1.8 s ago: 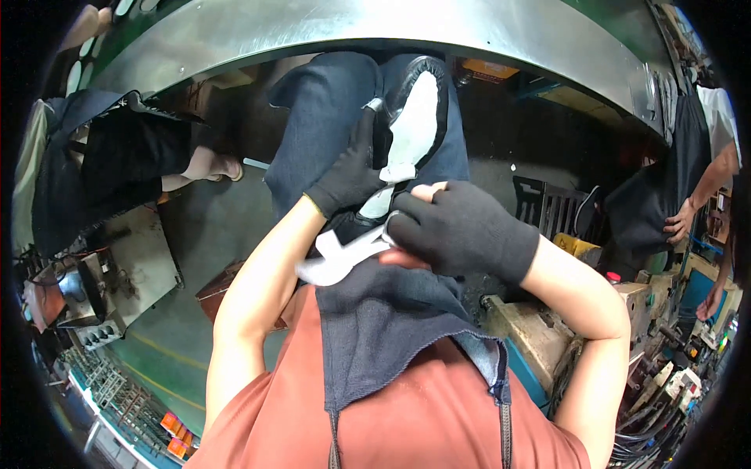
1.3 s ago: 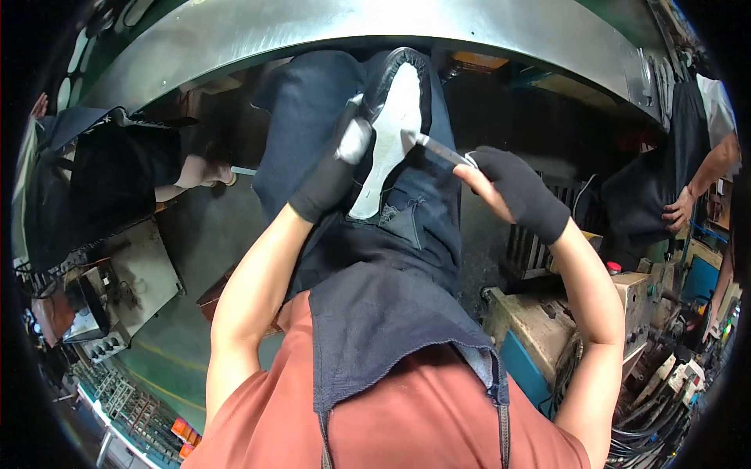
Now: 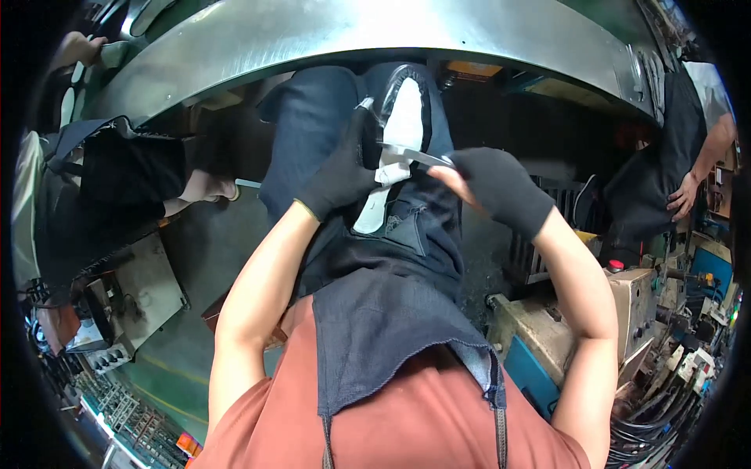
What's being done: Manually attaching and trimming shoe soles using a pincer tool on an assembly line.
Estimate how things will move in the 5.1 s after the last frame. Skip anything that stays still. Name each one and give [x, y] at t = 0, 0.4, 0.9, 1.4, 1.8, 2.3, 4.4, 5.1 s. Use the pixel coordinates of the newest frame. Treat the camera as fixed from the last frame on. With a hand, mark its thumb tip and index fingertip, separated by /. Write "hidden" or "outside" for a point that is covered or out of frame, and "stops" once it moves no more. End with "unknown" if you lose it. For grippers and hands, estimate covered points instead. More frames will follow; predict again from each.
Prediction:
metal lasting pincers: [413, 155] [439, 154] [417, 147] [449, 174] [416, 143] [408, 133] [373, 124] [414, 281]
black leather shoe with white insole: [397, 143] [394, 144] [394, 151] [357, 125] outside outside outside hidden
black leather shoe with white insole: hidden hidden hidden outside outside outside [349, 139] [356, 240]
left hand: [404, 175]/[365, 99] [382, 129]/[377, 124] [400, 179]/[375, 118] [359, 137]/[361, 110] outside outside [324, 39]/[376, 71] [339, 169]/[371, 162]
right hand: [427, 182]/[450, 181] [463, 189]/[474, 199] [436, 167]/[448, 170] [456, 192]/[433, 222] [425, 159]/[419, 192] [416, 141]/[410, 171] [395, 147]/[377, 173] [404, 306]/[409, 276]

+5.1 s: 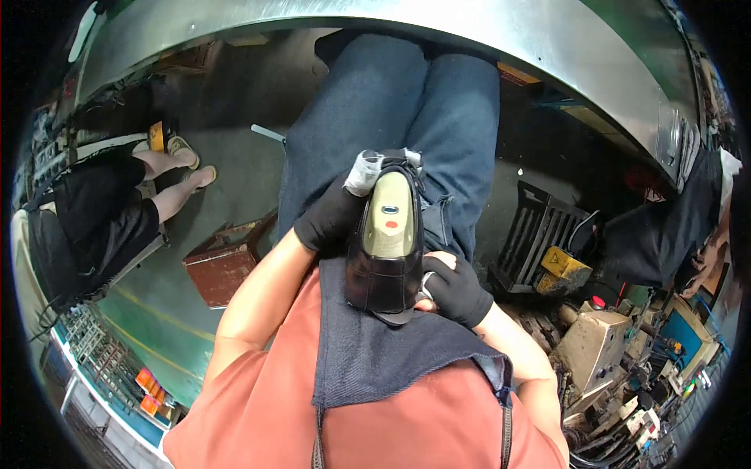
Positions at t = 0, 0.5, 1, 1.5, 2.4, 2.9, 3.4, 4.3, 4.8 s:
metal lasting pincers: [425, 285] [457, 115] [457, 165] [466, 172] [455, 200] [440, 176] [457, 161] [420, 213] [423, 186]
black leather shoe with white insole: [387, 240] [406, 151] [432, 154] [432, 148] [426, 143] [418, 151] [418, 145] [422, 140] [426, 144]
left hand: [385, 160]/[416, 158] [401, 114]/[397, 85] [427, 192]/[396, 138] [432, 136]/[412, 104] [401, 166]/[393, 158] [404, 180]/[410, 153] [406, 146]/[388, 119] [403, 192]/[405, 171] [415, 205]/[415, 178]
right hand: [409, 307]/[421, 279] [472, 142]/[453, 176] [472, 190]/[478, 195] [484, 189]/[487, 209] [470, 224]/[477, 232] [452, 199]/[454, 208] [473, 199]/[467, 206] [440, 229]/[448, 230] [446, 213]/[454, 211]

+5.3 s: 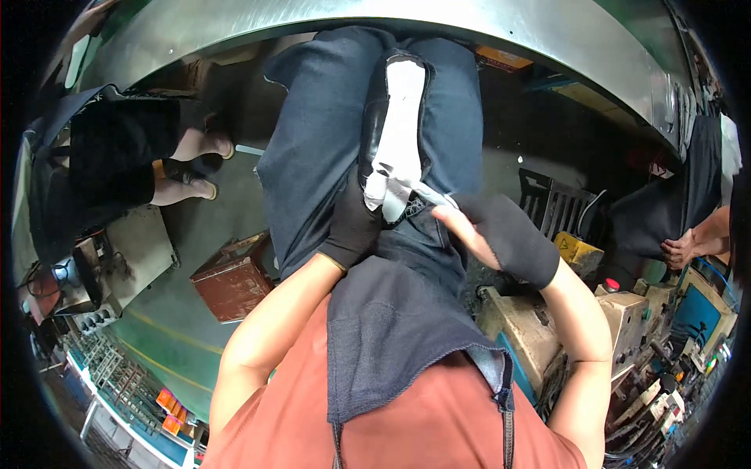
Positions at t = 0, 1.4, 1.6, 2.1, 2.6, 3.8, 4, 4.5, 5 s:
metal lasting pincers: [420, 191] [441, 173] [465, 192] [419, 191] [427, 177] [435, 162] [442, 190] [411, 178] [469, 155]
black leather shoe with white insole: [397, 129] [367, 163] [336, 159] [423, 150] [415, 128] [414, 131] [402, 132] [416, 139] [420, 140]
left hand: [380, 196]/[372, 178] [329, 224]/[313, 177] [339, 113]/[326, 55] [401, 201]/[374, 146] [386, 151]/[364, 114] [397, 128]/[382, 98] [402, 141]/[372, 97] [398, 195]/[372, 108] [412, 126]/[392, 99]
right hand: [430, 217]/[443, 220] [453, 204]/[457, 215] [469, 225]/[467, 239] [441, 213]/[465, 210] [453, 195]/[467, 201] [458, 184]/[472, 188] [461, 223]/[488, 213] [430, 216]/[453, 205] [486, 194]/[487, 204]

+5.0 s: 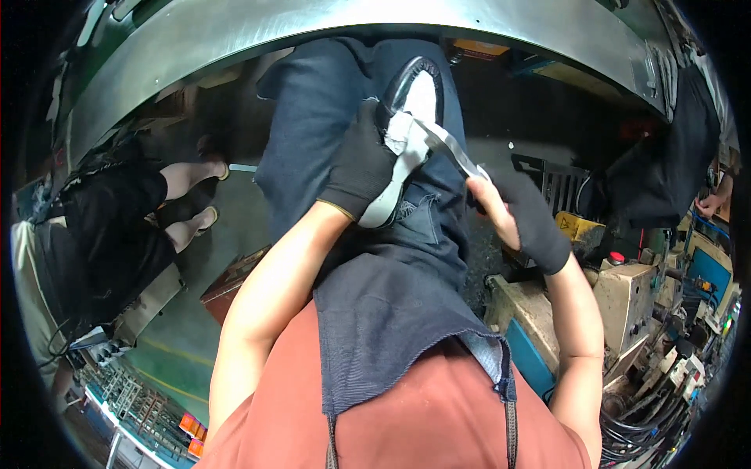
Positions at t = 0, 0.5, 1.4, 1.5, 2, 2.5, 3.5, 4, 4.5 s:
metal lasting pincers: [448, 145] [371, 213] [498, 124] [489, 134] [434, 120] [420, 97] [417, 105] [416, 104] [440, 113]
black leather shoe with white insole: [401, 138] [396, 134] [397, 150] [388, 154] outside outside outside stops
black leather shoe with white insole: hidden hidden hidden outside outside outside outside outside [352, 44]
left hand: [393, 126]/[372, 103] [393, 184]/[370, 109] [411, 184]/[363, 109] [402, 184]/[372, 114] outside outside outside outside [267, 35]/[270, 2]
right hand: [468, 180]/[472, 191] [408, 211]/[424, 190] [499, 149]/[481, 181] [483, 163]/[462, 195] [438, 131]/[426, 161] [419, 101]/[409, 130] [421, 116]/[407, 140] [417, 115]/[404, 136] [439, 121]/[423, 133]

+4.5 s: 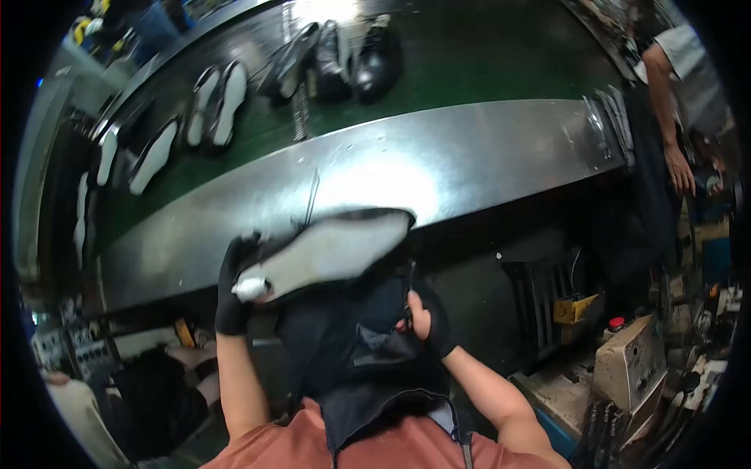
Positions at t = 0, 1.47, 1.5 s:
metal lasting pincers: [411, 285] [371, 348] [371, 344]
black leather shoe with white insole: [326, 252] [355, 341] [355, 342]
left hand: [261, 270]/[254, 233] [313, 301]/[357, 304] [312, 301]/[356, 302]
right hand: [410, 295]/[401, 304] [378, 360]/[373, 381] [376, 359]/[375, 376]

